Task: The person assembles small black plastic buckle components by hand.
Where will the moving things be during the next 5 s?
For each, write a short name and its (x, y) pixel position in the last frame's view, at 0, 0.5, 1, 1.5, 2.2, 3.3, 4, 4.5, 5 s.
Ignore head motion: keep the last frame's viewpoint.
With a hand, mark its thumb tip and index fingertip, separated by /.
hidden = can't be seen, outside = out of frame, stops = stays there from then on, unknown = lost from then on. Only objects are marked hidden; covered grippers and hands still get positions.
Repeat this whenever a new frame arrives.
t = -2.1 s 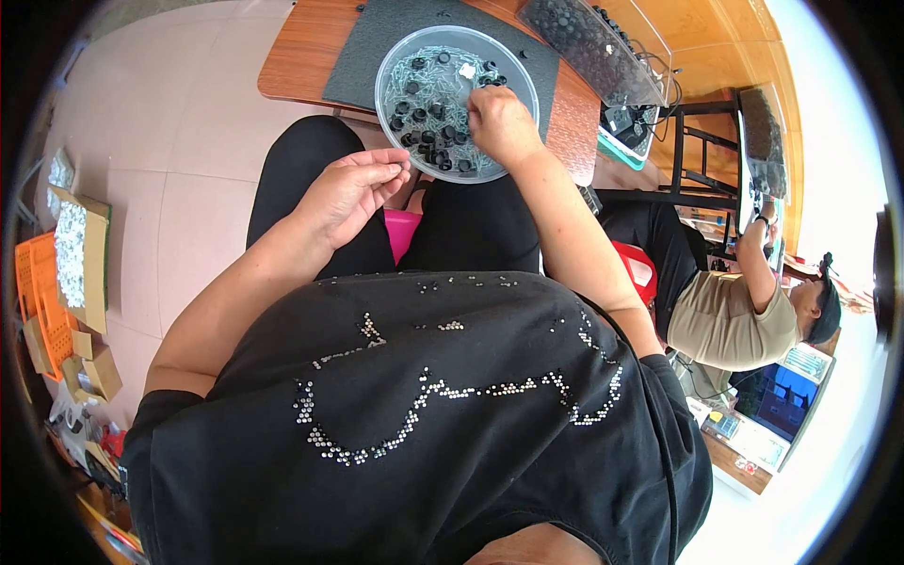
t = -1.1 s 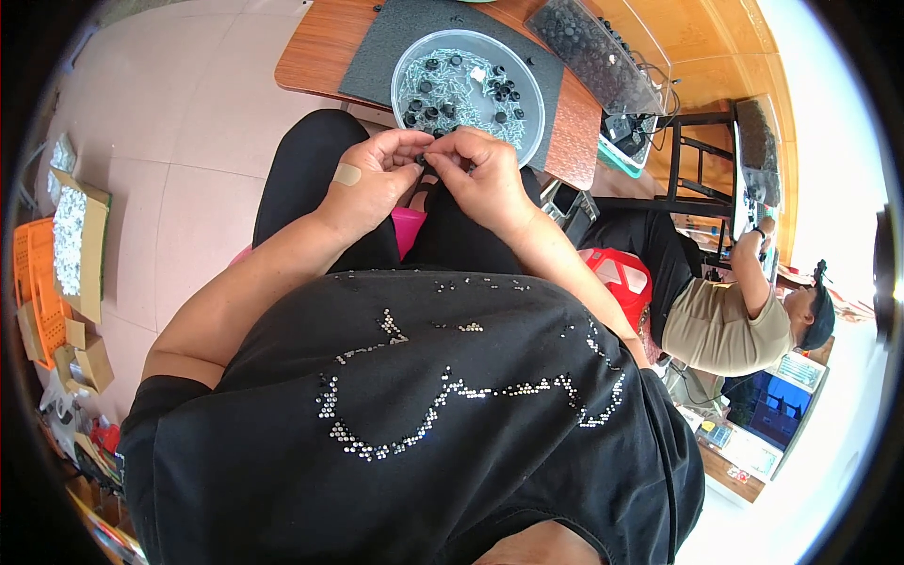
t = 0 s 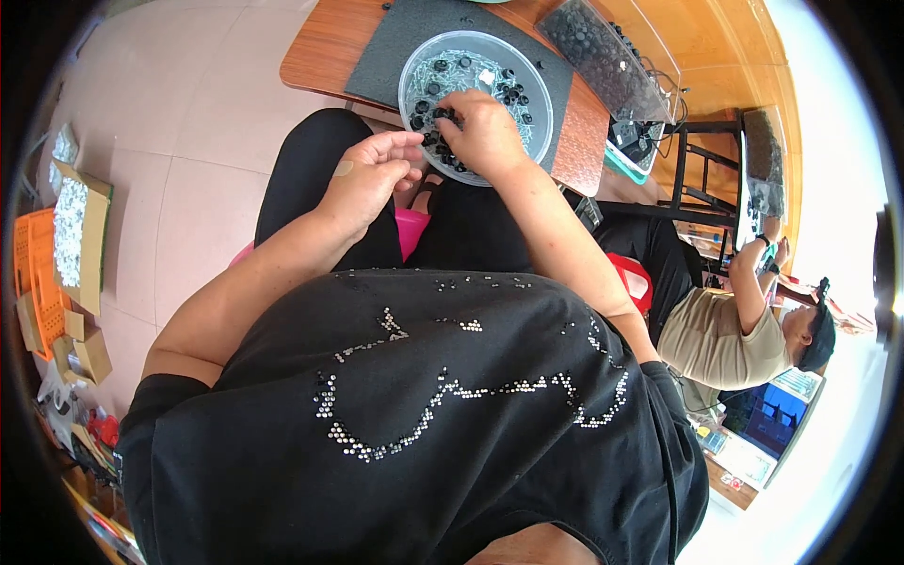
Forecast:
black round plastic buckle cap: (441, 113) (424, 145) (429, 145) (433, 145) (442, 150) (446, 174) (446, 171) hidden hidden
small black plastic buckle insert: hidden hidden hidden (458, 153) (451, 156) (448, 177) (449, 173) hidden hidden
left hand: (411, 156)/(425, 135) (417, 137)/(438, 132) (418, 139)/(436, 130) (423, 138)/(443, 128) (431, 141)/(455, 135) (440, 157)/(454, 172) (438, 155)/(455, 173) (419, 158)/(439, 157) (413, 160)/(427, 153)
right hand: (448, 119)/(449, 102) (433, 164)/(437, 143) (445, 169)/(439, 149) (463, 161)/(468, 146) (451, 163)/(462, 146) (446, 182)/(449, 165) (445, 177)/(454, 171) (610, 43)/(606, 42) (471, 115)/(475, 100)

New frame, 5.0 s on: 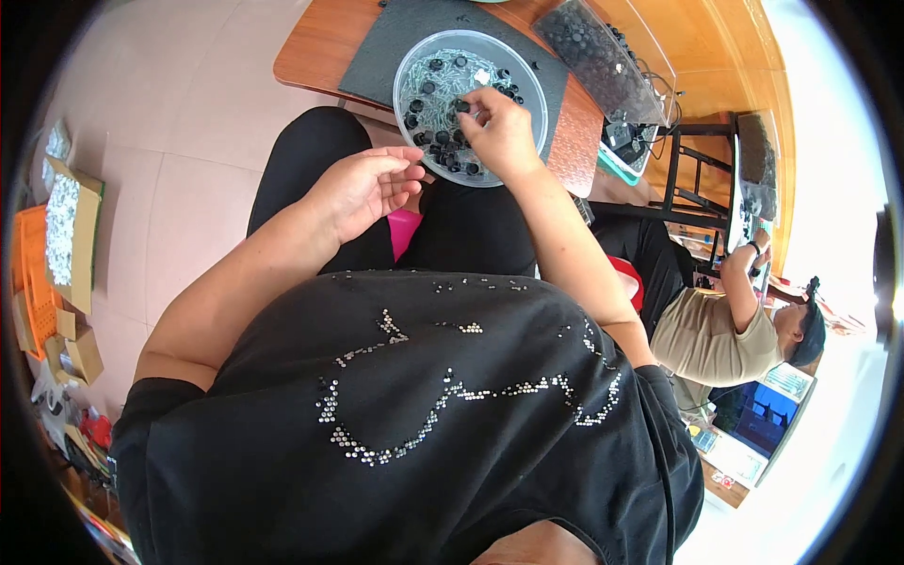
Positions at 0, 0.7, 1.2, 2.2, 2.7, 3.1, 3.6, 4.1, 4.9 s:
black round plastic buckle cap: (460, 106) hidden hidden (391, 173) (390, 172) (391, 176) (393, 185) (394, 190) (396, 193)
small black plastic buckle insert: hidden (453, 113) (442, 122) (415, 145) (416, 145) (418, 146) (425, 152) (427, 156) (430, 160)
metal wire clip: hidden hidden hidden hidden (489, 121) (437, 135) (438, 154) (436, 160) (436, 163)
left hand: (407, 159)/(421, 153) (412, 152)/(422, 148) (421, 155)/(433, 155) (408, 139)/(421, 136) (409, 141)/(420, 135) (410, 141)/(423, 136) (415, 148)/(429, 142) (419, 152)/(434, 147) (422, 154)/(438, 152)
right hand: (466, 115)/(471, 99) (466, 114)/(459, 101) (433, 167)/(433, 152) (489, 114)/(492, 111) (496, 116)/(496, 109) (453, 141)/(443, 124) (453, 153)/(449, 140) (450, 153)/(446, 141) (448, 153)/(445, 151)

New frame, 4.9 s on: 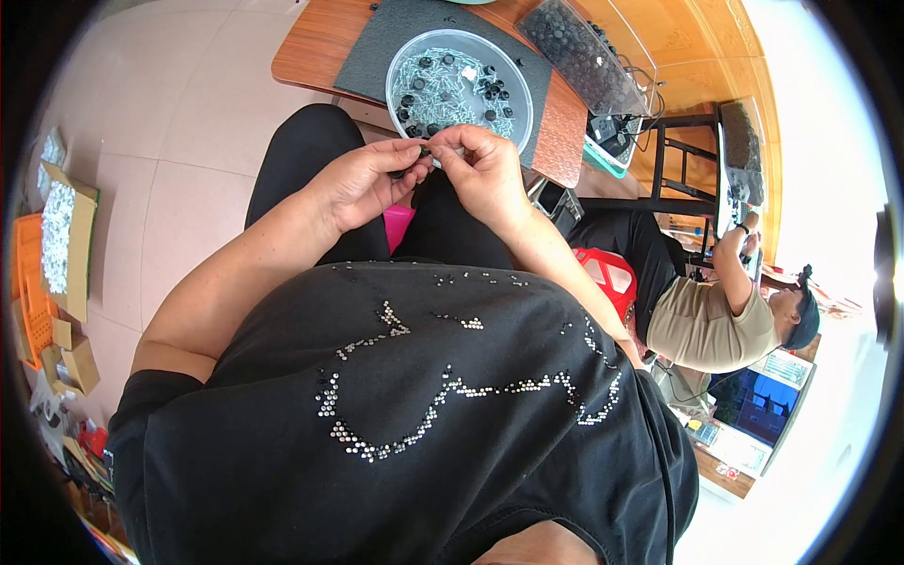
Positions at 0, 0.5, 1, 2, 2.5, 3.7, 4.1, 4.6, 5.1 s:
black round plastic buckle cap: (395, 174) (401, 176) (407, 179) (414, 163) (417, 155) (425, 155) (424, 151) (432, 156) (426, 148)
left hand: (418, 144)/(432, 143) (417, 152)/(430, 149) (416, 147)/(436, 145) (408, 125)/(422, 132) (412, 134)/(430, 143) (422, 137)/(441, 145) (422, 135)/(438, 144) (424, 140)/(437, 149) (419, 131)/(428, 144)
right hand: (442, 143)/(438, 141) (437, 155)/(430, 144) (441, 155)/(438, 130) (440, 160)/(447, 147) (430, 161)/(433, 147) (434, 161)/(442, 147) (436, 162)/(444, 150) (431, 167)/(441, 145) (441, 161)/(449, 146)

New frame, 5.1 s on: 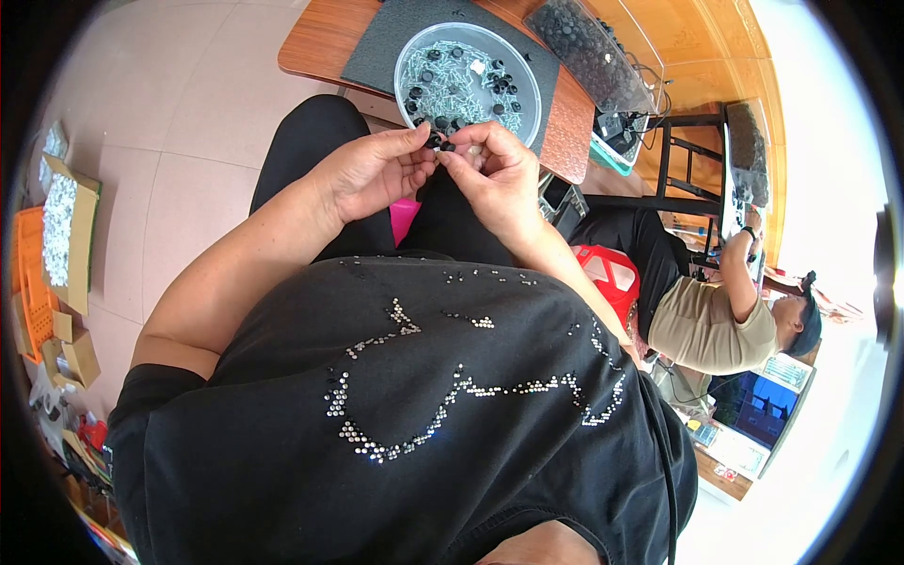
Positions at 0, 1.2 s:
black round plastic buckle cap: (434, 140) (438, 160)
left hand: (427, 123)/(436, 136) (431, 141)/(448, 161)
right hand: (449, 154)/(457, 139) (437, 170)/(437, 154)

